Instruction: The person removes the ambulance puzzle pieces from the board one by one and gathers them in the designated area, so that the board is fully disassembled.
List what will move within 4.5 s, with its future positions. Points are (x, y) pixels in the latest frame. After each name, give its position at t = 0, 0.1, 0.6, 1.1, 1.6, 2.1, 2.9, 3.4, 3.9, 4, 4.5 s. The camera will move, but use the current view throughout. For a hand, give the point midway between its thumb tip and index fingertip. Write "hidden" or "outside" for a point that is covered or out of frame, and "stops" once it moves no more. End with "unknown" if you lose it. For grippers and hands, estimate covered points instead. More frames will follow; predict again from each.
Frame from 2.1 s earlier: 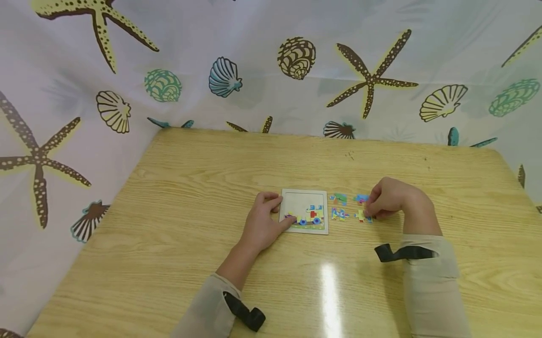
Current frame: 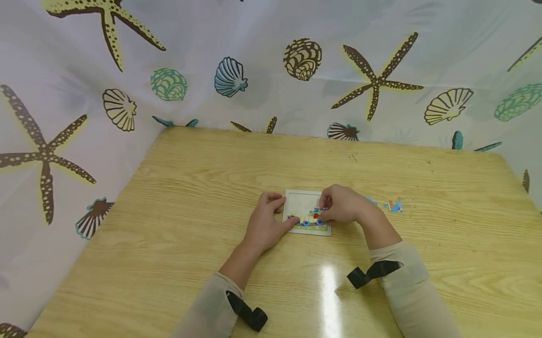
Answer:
puzzle piece with red cross and blue windows: (317, 213) (316, 213) (317, 213) (325, 213) (341, 210) (356, 208) (388, 217) (398, 221) stops
right hand: (302, 210) (302, 210) (302, 210) (306, 207) (322, 205) (333, 201) (359, 207) (369, 213) (370, 214) (369, 212) (358, 204)

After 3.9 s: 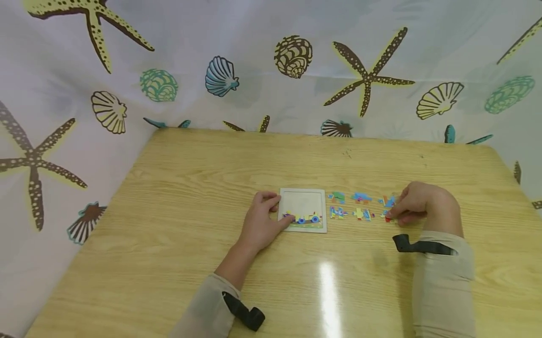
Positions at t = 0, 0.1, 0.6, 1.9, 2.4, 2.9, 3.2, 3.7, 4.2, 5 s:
right hand: (364, 211) (363, 208) (352, 201) (312, 198) (304, 198) (290, 203) (284, 205) (277, 211) stops

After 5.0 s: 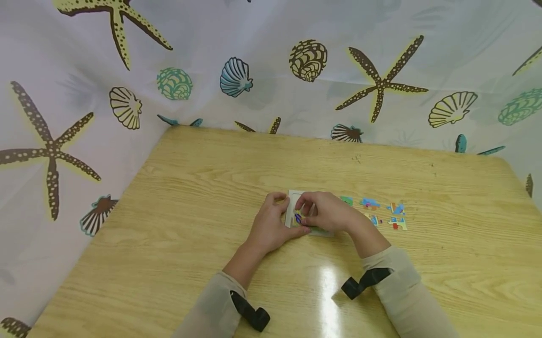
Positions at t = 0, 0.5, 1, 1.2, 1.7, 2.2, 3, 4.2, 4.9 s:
corner puzzle piece with red and blue bumper: (299, 218) (301, 217) (307, 216) (313, 215) (343, 226) (347, 233) stops
right hand: (282, 212) (286, 209) (289, 204) (296, 205) (321, 215) (327, 222) (324, 222) (298, 217) (295, 217)

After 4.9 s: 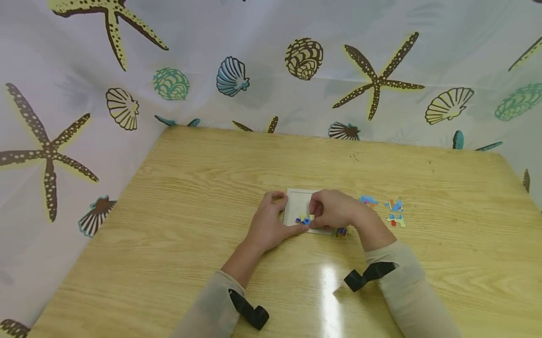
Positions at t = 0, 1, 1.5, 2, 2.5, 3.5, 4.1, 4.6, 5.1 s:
edge puzzle piece with blue wheel: (305, 222) (312, 220) (327, 224) (354, 223) (365, 231) stops
right hand: (293, 216) (301, 211) (314, 216) (336, 217) (346, 224) (335, 215) (317, 211) (305, 214) (303, 216)

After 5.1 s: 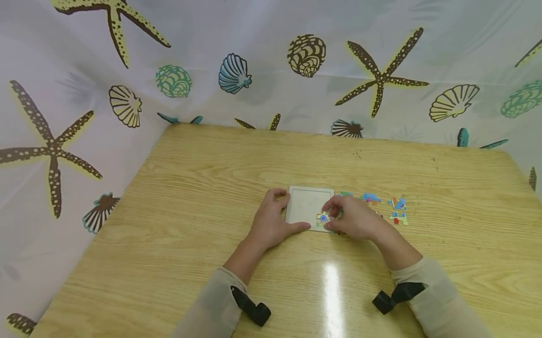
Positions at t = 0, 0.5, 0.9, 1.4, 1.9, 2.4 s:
corner puzzle piece with blue wheel: (324, 219) (323, 219) (331, 221) (351, 221) (371, 227) hidden
right hand: (305, 214) (306, 211) (312, 210) (327, 209) (343, 214) unknown

